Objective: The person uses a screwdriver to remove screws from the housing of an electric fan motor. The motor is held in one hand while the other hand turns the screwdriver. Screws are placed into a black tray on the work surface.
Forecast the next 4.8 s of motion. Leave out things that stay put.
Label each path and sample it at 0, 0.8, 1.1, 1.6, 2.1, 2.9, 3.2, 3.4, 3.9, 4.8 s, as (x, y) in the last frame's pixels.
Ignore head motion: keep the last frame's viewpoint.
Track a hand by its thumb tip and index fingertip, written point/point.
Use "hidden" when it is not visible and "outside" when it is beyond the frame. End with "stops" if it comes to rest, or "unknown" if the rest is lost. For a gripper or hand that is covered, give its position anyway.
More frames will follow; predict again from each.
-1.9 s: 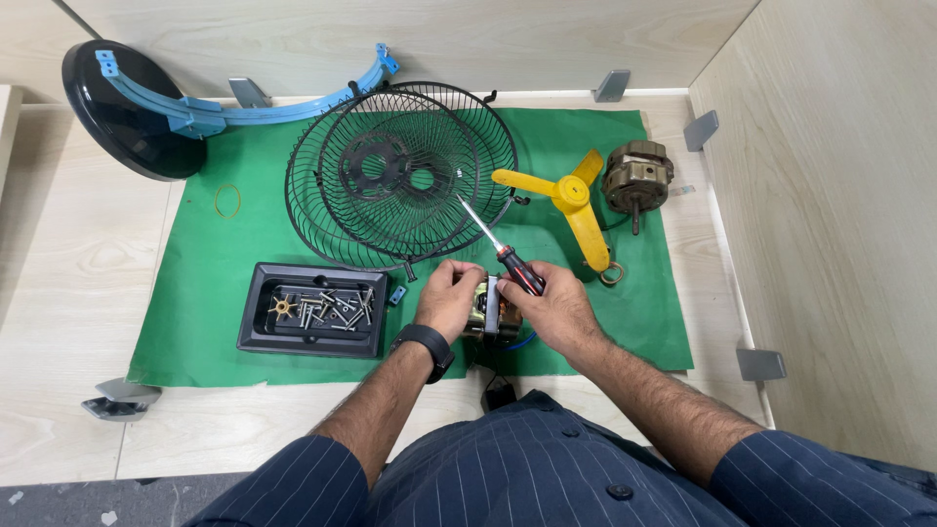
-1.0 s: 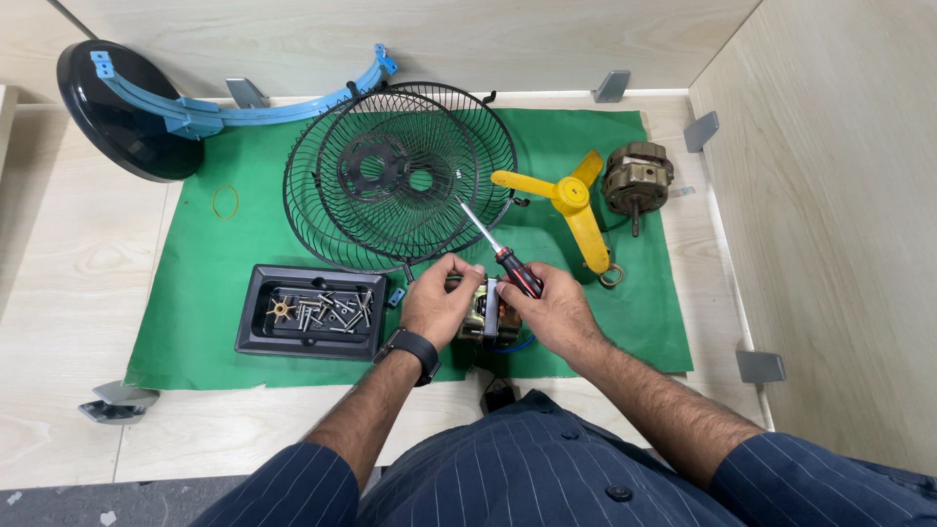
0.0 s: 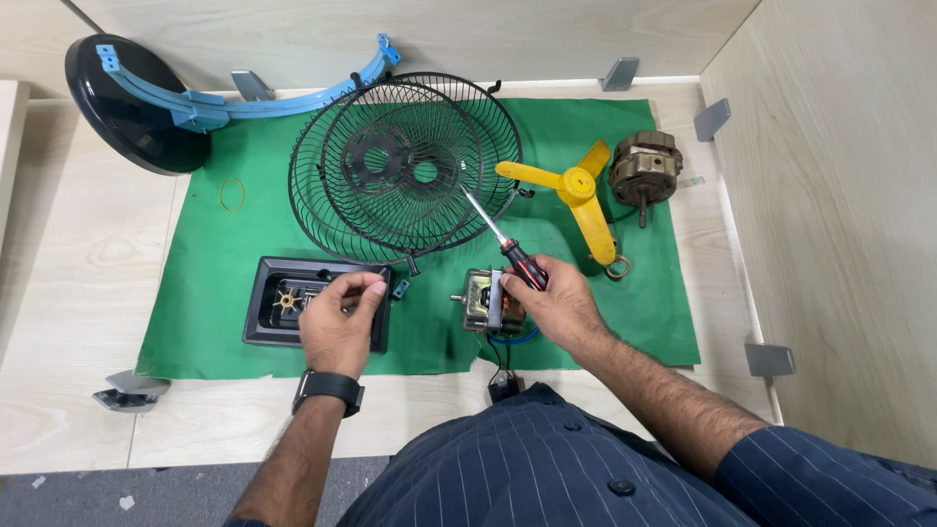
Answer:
red and black screwdriver: (508, 247) (504, 247) (505, 250) (515, 249) (520, 246) (502, 231) (488, 237) (489, 240) stops
long silver screw: hidden hidden hidden hidden hidden (479, 268) (471, 274) (416, 270) (379, 291) (319, 326)
left hand: (381, 285)/(377, 281) (471, 299)/(456, 265) (495, 305)/(477, 267) (495, 302)/(485, 271) (497, 306)/(489, 274) (484, 280)/(480, 270) (459, 272)/(456, 268) (413, 270)/(411, 272) (335, 325)/(328, 325) (493, 330)/(477, 279)
right hand: (504, 281)/(513, 282) (501, 282)/(510, 284) (503, 283)/(512, 285) (502, 282)/(515, 283) (518, 281)/(528, 290) (498, 268)/(499, 275) (486, 275)/(492, 286) (487, 279)/(499, 285) (484, 317)/(504, 287) (499, 316)/(502, 280)

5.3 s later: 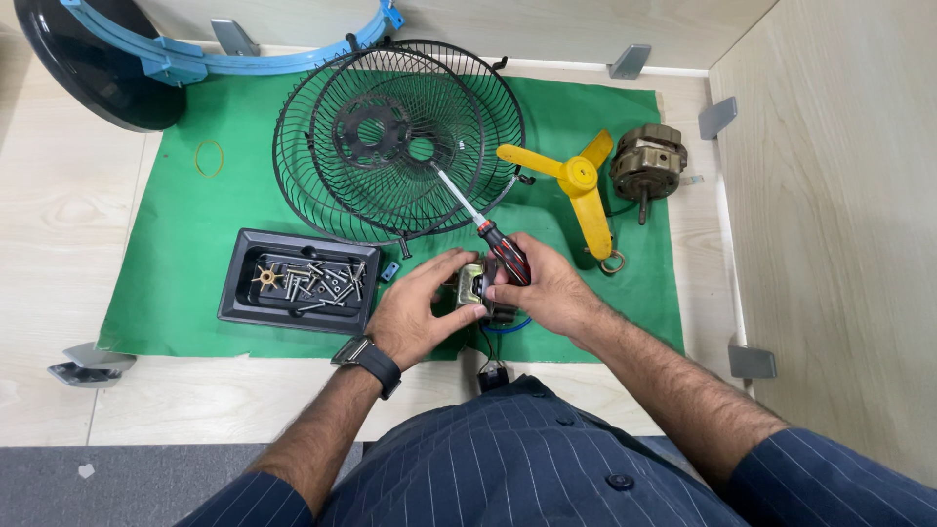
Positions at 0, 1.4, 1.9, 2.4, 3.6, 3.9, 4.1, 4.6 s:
red and black screwdriver: (486, 228) (506, 237) (519, 221) (503, 232) (567, 264) stops
small fan motor with blue wire: (485, 290) (487, 282) (489, 272) stops
left hand: (482, 311)/(469, 250) (477, 315)/(464, 249) (478, 285)/(457, 239) (489, 276)/(467, 241) (484, 245)/(468, 236) stops
right hand: (487, 294)/(492, 263) (500, 308)/(513, 259) (502, 286)/(511, 245) (502, 264)/(517, 245) (580, 279)/(590, 265) stops

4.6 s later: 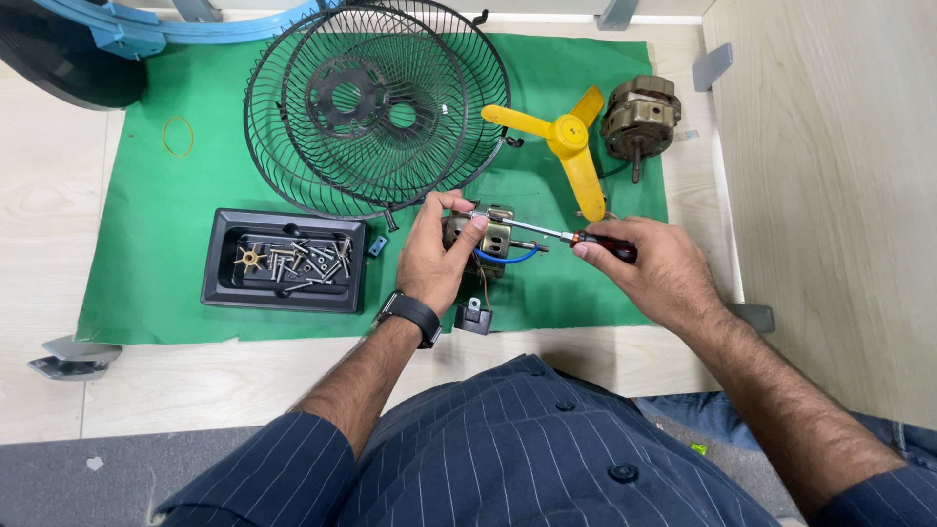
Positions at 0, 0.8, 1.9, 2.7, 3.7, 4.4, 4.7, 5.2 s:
red and black screwdriver: (568, 237) (582, 243) (569, 228) (575, 218) (571, 227) (571, 227) (567, 225) (572, 219)
right hand: (577, 252)/(589, 238) (607, 254)/(613, 261) (600, 204)/(611, 250) (598, 211)/(599, 221) (586, 250)/(594, 231) (586, 250)/(597, 230) (600, 198)/(609, 251) (590, 235)/(586, 206)

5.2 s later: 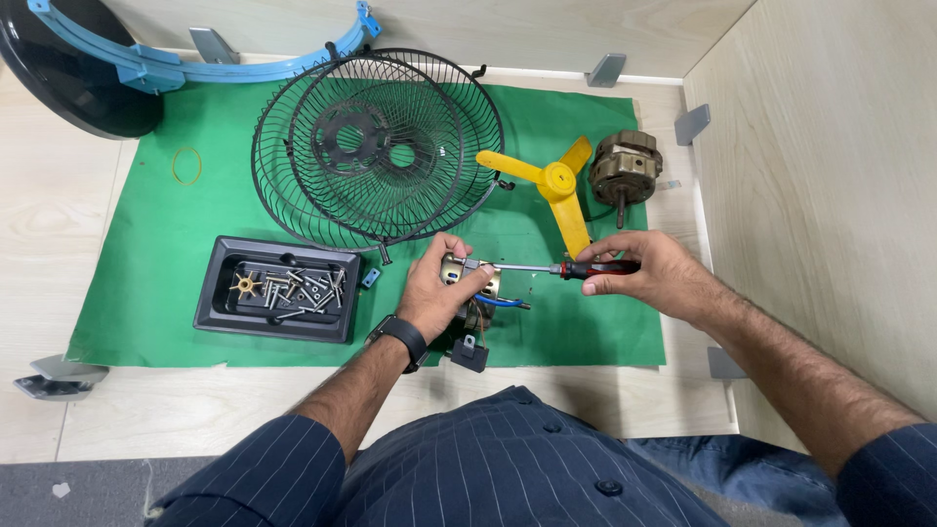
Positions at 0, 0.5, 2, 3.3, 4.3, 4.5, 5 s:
right hand: (580, 284)/(575, 258) (580, 261)/(589, 281) (584, 267)/(586, 267) (590, 253)/(608, 302) (586, 281)/(595, 270) (587, 285)/(593, 268) (610, 257)/(603, 274)

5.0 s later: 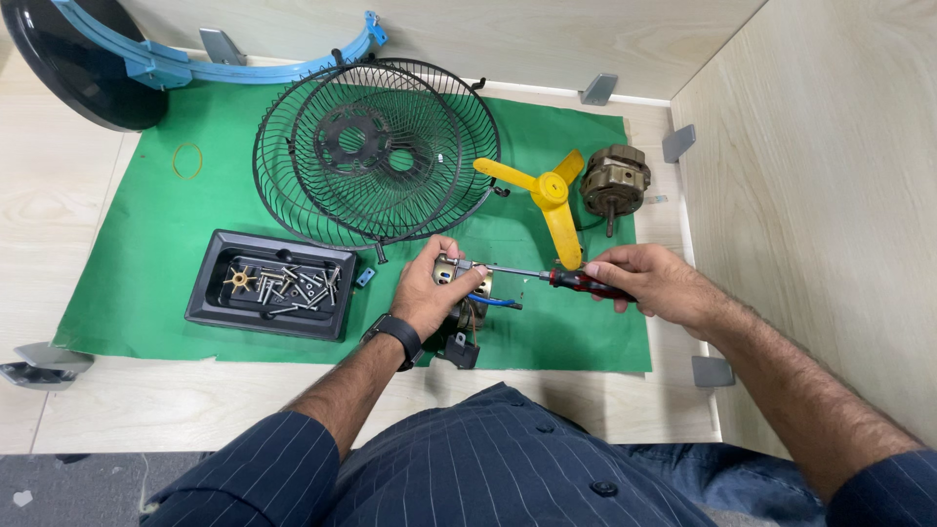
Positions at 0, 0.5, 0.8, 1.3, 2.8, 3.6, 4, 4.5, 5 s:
right hand: (600, 267)/(592, 284) (605, 228)/(602, 232) (643, 203)/(640, 212) (637, 200)/(590, 246) (669, 182)/(634, 196) (568, 263)/(577, 284) (563, 305)/(578, 284) (580, 274)/(575, 272) (577, 278)/(587, 245)

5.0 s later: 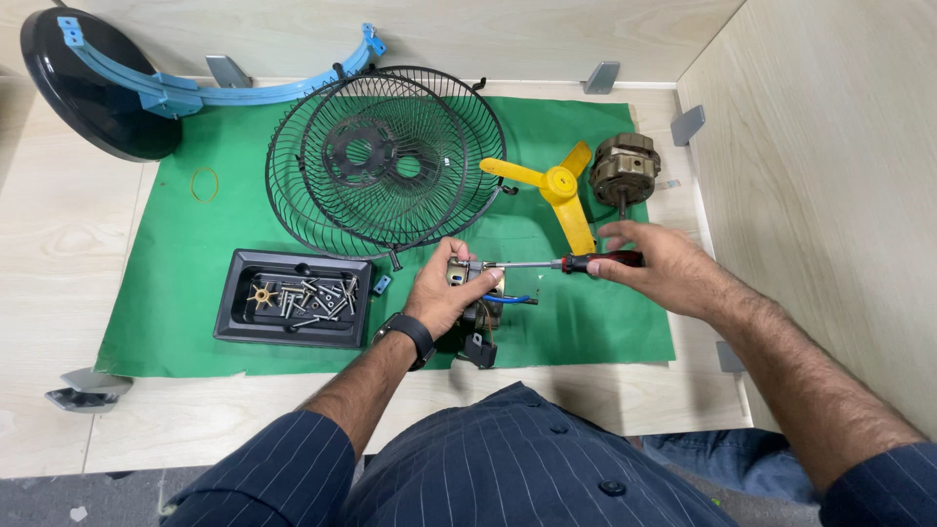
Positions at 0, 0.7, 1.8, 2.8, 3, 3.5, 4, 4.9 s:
left hand: (497, 273)/(467, 263) (498, 273)/(469, 262) (497, 270)/(467, 261) (453, 259)/(459, 259) (453, 257)/(457, 257) (455, 258)/(460, 257) (458, 260)/(465, 256) (455, 252)/(462, 259)
right hand: (592, 268)/(599, 234) (590, 256)/(610, 269) (587, 291)/(593, 268) (576, 279)/(588, 267) (586, 254)/(589, 261) (579, 284)/(588, 267) (576, 260)/(603, 288) (577, 264)/(595, 277)

